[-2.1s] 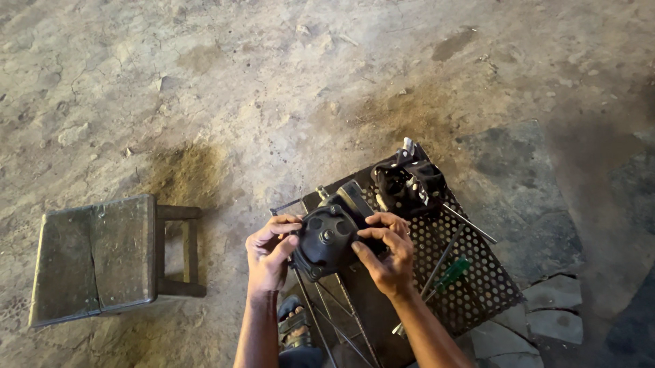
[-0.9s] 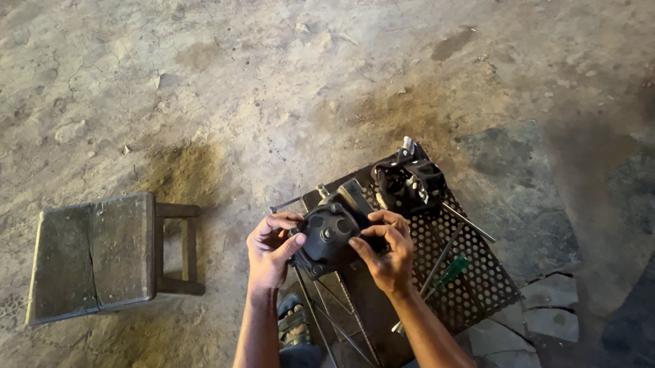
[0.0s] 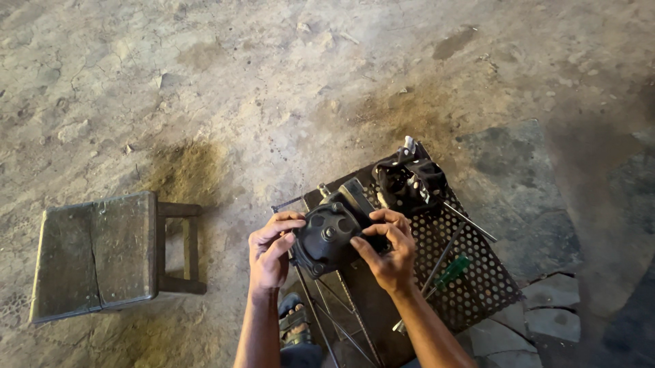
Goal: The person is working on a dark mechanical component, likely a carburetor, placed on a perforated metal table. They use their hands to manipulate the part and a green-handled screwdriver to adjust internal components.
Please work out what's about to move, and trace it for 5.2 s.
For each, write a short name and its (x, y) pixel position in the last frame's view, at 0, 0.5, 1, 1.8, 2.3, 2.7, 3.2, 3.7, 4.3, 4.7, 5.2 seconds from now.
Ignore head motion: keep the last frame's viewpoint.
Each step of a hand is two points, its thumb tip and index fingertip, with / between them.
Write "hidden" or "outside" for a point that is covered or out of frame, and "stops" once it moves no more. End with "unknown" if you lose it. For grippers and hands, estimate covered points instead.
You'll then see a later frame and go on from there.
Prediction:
dark hex bolt: (356, 233) (357, 234) (357, 234) (359, 236) (358, 235) (358, 236) (357, 235) (357, 236) (377, 227) (418, 235) (416, 239)
right hand: (354, 240)/(365, 233) (355, 241)/(365, 233) (354, 241)/(364, 232) (354, 240)/(369, 234) (355, 241)/(364, 233) (354, 242)/(369, 236) (354, 244)/(365, 230) (354, 244)/(360, 229) (381, 224)/(385, 220) (420, 241)/(421, 230) (418, 244)/(419, 235)

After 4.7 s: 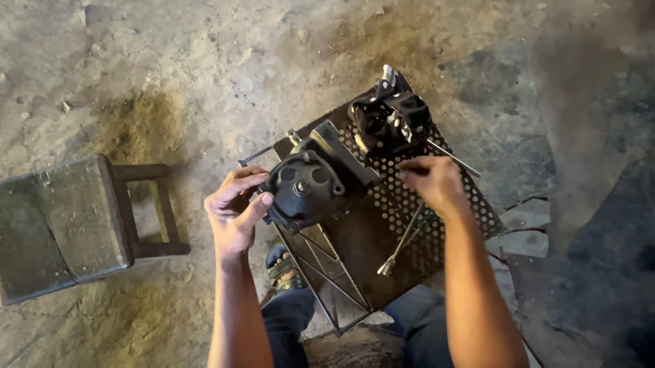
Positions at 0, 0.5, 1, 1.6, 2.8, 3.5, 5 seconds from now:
right hand: (402, 177)/(403, 166) (401, 181)/(401, 171) (396, 175)/(397, 166) (343, 183)/(341, 173) stops

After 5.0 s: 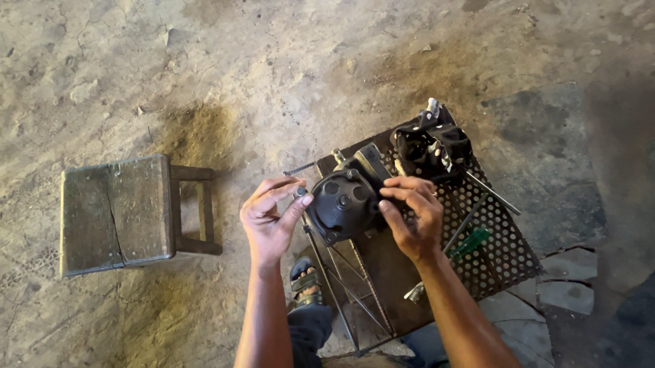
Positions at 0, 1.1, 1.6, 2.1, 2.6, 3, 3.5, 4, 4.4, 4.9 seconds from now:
dark hex bolt: (301, 191) (456, 181) (444, 206) (441, 208) (442, 208) hidden hidden hidden hidden hidden
left hand: (312, 199)/(302, 187) (307, 200)/(305, 184) (329, 236)/(330, 220) (334, 248)/(334, 229) (332, 252)/(337, 231) (331, 250)/(337, 231) (328, 253)/(334, 233) (331, 251)/(331, 233) (338, 246)/(335, 224) (339, 250)/(331, 229)
right hand: (384, 201)/(384, 189) (467, 177)/(457, 171) (450, 203)/(446, 208) (441, 210)/(445, 206) (441, 214)/(447, 206) (437, 178)/(440, 176) (382, 197)/(384, 191) (381, 199)/(383, 193) (355, 220)/(359, 204) (350, 175)/(363, 162)

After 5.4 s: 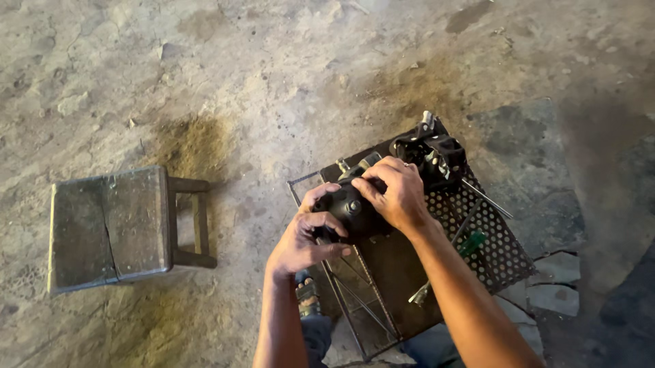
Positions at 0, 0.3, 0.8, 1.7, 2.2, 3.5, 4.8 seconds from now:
left hand: (348, 255)/(342, 236) (348, 257)/(348, 237) (348, 255)/(347, 236) (345, 253)/(348, 235) (342, 249)/(345, 233) (346, 236)/(339, 229) (352, 239)/(337, 234)
right hand: (356, 182)/(367, 177) (355, 179)/(366, 175) (367, 181)/(364, 163) (361, 184)/(367, 174) (364, 187)/(366, 170) (371, 180)/(371, 169) (363, 182)/(370, 171)

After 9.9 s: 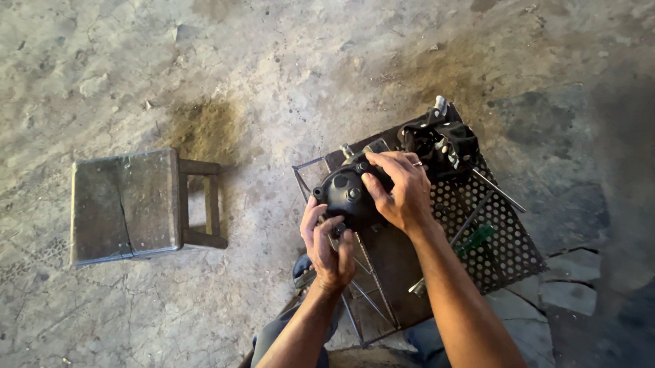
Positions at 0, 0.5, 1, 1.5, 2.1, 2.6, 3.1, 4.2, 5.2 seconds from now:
dark hex bolt: (339, 230) (340, 229) (362, 205) (430, 176) (441, 217) hidden hidden hidden hidden
left hand: (346, 232)/(338, 216) (348, 228)/(337, 222) (370, 210)/(364, 201) (350, 201)/(342, 185) (322, 191)/(321, 177) (328, 192)/(326, 181) (350, 177)/(353, 168) (333, 188)/(341, 179) (320, 179)/(336, 177)
right hand: (367, 175)/(369, 154) (367, 178)/(368, 157) (371, 216)/(364, 193) (446, 182)/(437, 169) (446, 224)/(444, 214) (438, 203)/(443, 198) (396, 188)/(402, 183) (367, 174)/(368, 161) (371, 170)/(376, 164)

